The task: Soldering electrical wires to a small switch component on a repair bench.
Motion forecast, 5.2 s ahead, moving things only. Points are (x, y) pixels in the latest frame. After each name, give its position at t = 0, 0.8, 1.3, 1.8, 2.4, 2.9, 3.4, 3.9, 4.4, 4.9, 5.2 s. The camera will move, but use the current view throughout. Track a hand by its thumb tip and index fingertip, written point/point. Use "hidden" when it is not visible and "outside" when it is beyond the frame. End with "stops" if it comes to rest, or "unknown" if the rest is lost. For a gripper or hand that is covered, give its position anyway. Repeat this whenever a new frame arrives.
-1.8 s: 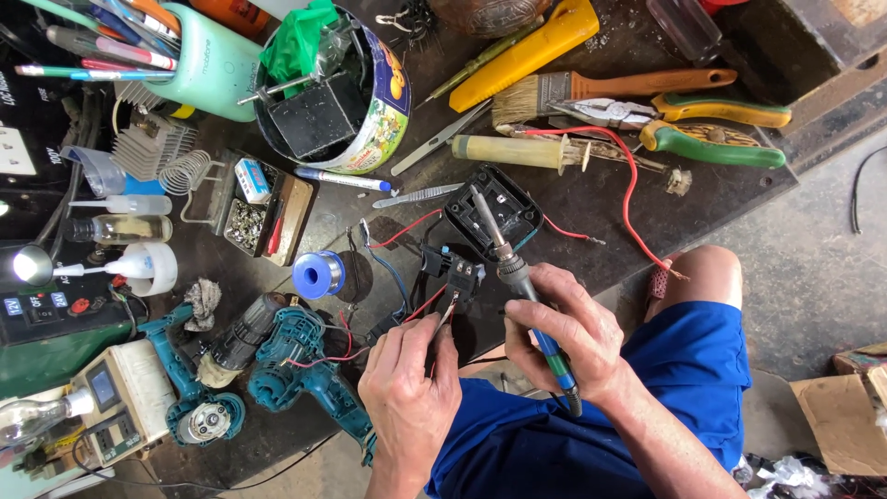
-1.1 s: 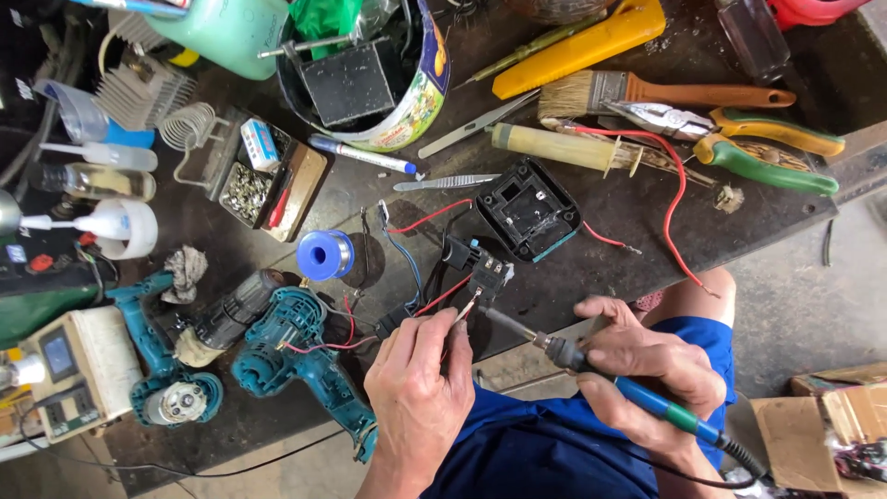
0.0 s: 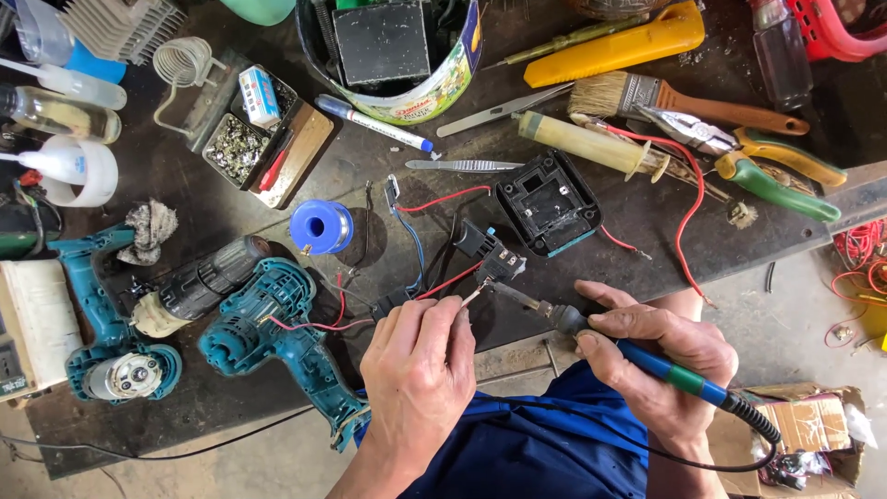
blue soldering iron: (613, 345) (614, 346) (615, 343) (613, 341) (615, 339) (629, 334) (628, 335) (612, 337) stops
right hand: (581, 342)/(597, 325) (582, 341)/(598, 326) (582, 340)/(598, 327) (582, 336)/(597, 324) (586, 334)/(598, 326) (604, 328)/(615, 321) (606, 329)/(618, 326) (588, 336)/(598, 326) (586, 339)/(595, 327) stops

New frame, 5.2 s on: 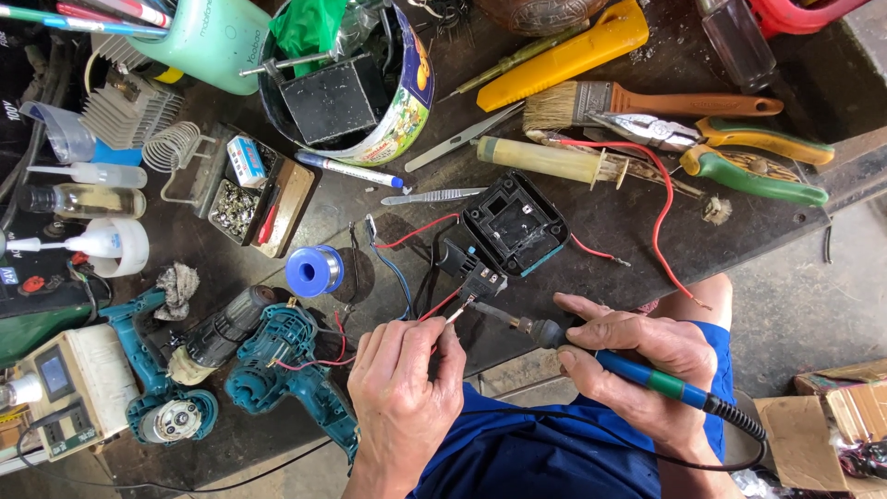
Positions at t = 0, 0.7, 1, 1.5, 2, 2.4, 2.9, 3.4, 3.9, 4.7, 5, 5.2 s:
blue soldering iron: (593, 353) (591, 351) (602, 347) (604, 343) (605, 344) (623, 338) (546, 431) (543, 436) (535, 438) (535, 446) (535, 448) (571, 442)
white wire: (453, 317) (453, 317) (453, 318) (431, 333) (394, 369) stops
blue solder spool: (313, 272) (313, 272) (313, 272) (313, 272) (313, 272) (198, 277) (437, 447) (461, 461) (460, 445) (457, 439) (469, 457) (505, 468)
left hand: (445, 323)/(442, 327) (446, 325)/(443, 327) (448, 326)/(442, 324) (450, 354)/(421, 324) (301, 325)/(262, 279) (234, 293)/(168, 274) (417, 471)/(424, 444) (495, 498)/(440, 453) (424, 438)/(437, 434) (417, 437)/(436, 431) (448, 459)/(460, 434) (482, 485)/(493, 453)
right hand: (563, 362)/(571, 345) (562, 358)/(568, 339) (577, 350)/(586, 335) (585, 336)/(589, 328) (594, 333)/(600, 335) (645, 354)/(611, 329) (510, 490)/(543, 458) (504, 474)/(533, 457) (496, 476)/(527, 455) (493, 497)/(526, 455) (503, 481)/(530, 461) (537, 463)/(575, 461)

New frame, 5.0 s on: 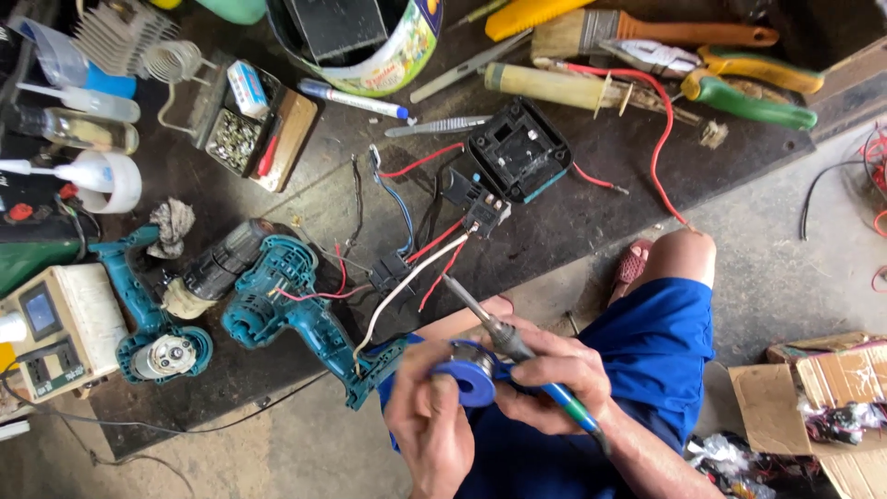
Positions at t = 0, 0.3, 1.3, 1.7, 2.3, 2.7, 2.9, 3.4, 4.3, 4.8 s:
blue soldering iron: (529, 363) (564, 358) (628, 357) (624, 346) (580, 286) (582, 289) (580, 291) (573, 298) (570, 301) (585, 286)
white wire: (399, 286) (399, 286) (399, 286) (399, 286) (399, 286) (453, 245) stops
blue solder spool: (466, 374) (499, 383) (399, 404) (248, 228) (274, 197) stops
left hand: (446, 373)/(458, 350) (479, 392)/(490, 367) (373, 392)/(395, 371) (218, 220)/(234, 200) (326, 241)/(318, 230) (462, 261)/(441, 252) (473, 270)/(442, 250) (457, 259)/(447, 254) (451, 257)/(447, 252) (447, 254)/(445, 251)
right hand: (498, 395)/(525, 372) (531, 380)/(568, 373) (604, 397)/(624, 378) (640, 371)/(635, 331) (559, 284)/(572, 273) (557, 290)/(571, 276) (556, 290)/(567, 277) (547, 298)/(554, 291) (545, 304)/(546, 300) (570, 279)/(577, 272)

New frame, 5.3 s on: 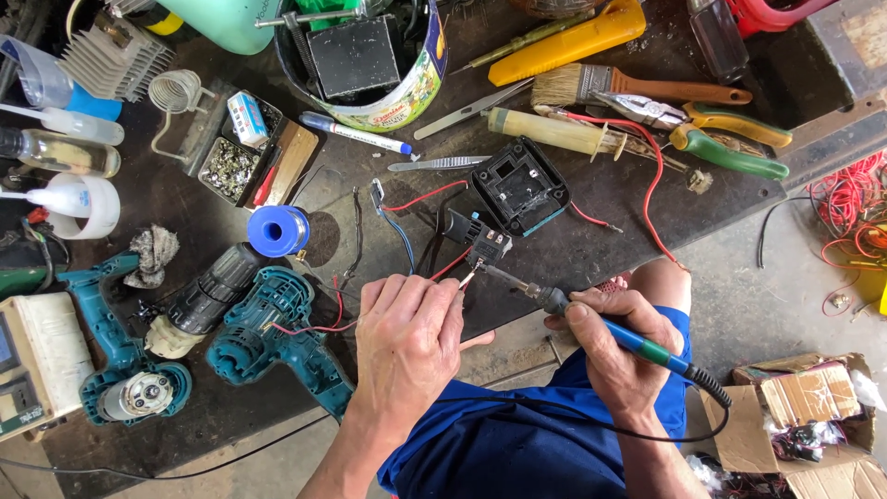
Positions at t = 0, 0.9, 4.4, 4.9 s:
blue soldering iron: (588, 317) (587, 330) (185, 145) (185, 145)
white wire: (463, 281) (455, 286) (498, 368) (543, 360)
left hand: (456, 291)/(455, 288) (447, 296)/(444, 307) (497, 380)/(499, 376) (550, 370)/(558, 370)

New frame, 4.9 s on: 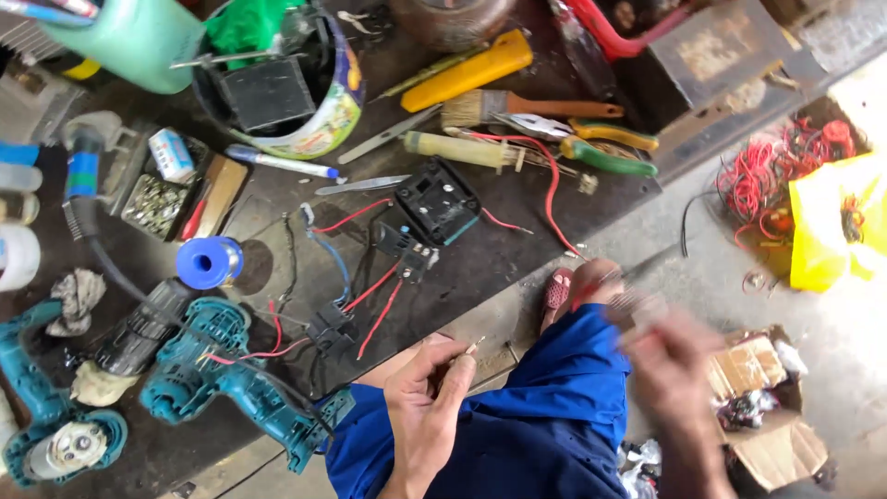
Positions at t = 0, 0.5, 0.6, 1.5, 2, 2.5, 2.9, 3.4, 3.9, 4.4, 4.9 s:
white wire: (467, 352) (511, 356) (512, 357) (595, 358) (683, 361) (607, 374) (531, 409) (396, 445) (353, 393) (267, 433) (234, 437)
red-handled scissors: (638, 312) (542, 384) (539, 384) (596, 392) (713, 398) (681, 390) (603, 378) outside outside hidden hidden
left hand: (471, 360)/(479, 359) (516, 359)/(515, 369) (516, 359)/(516, 369) (594, 362)/(589, 374) (680, 367)/(679, 375) (606, 380)/(602, 389) (533, 413)/(522, 415) (385, 457)/(392, 441) (344, 401)/(350, 392) (250, 452)/(269, 432) (228, 457)/(232, 436)
right hand: (627, 340)/(631, 345) (529, 417)/(541, 394) (530, 412)/(546, 382) (572, 408)/(574, 396) (666, 403)/(672, 389) (615, 388)/(628, 368) (542, 405)/(553, 377) (632, 2)/outside (529, 89)/(534, 78) (201, 193)/(155, 99) (25, 209)/outside

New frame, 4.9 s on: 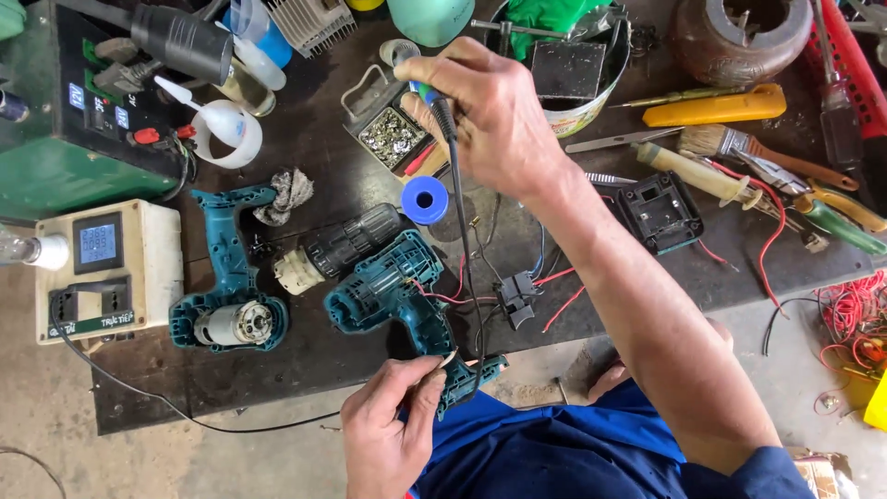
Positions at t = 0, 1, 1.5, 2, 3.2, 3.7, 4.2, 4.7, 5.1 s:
blue soldering iron: (430, 97) (739, 343) (740, 335) (740, 335) (729, 332) stops
white wire: (445, 360) (520, 303) (514, 283) (513, 298) (531, 262) (559, 255) (566, 212) (582, 208) (576, 249)
left hand: (439, 376)/(441, 359) (671, 343)/(616, 289) (600, 276)/(606, 269) (595, 270)/(603, 271) (615, 261)/(613, 275) (637, 255)/(634, 271) (633, 253)/(631, 265) (654, 256)/(644, 265) (651, 265)/(634, 275)
right hand: (404, 101)/(403, 68) (752, 346)/(744, 327) (748, 337)/(744, 322) (745, 336)/(743, 322) (734, 334)/(736, 320) (735, 335)/(737, 319) (740, 331)/(739, 317) stops

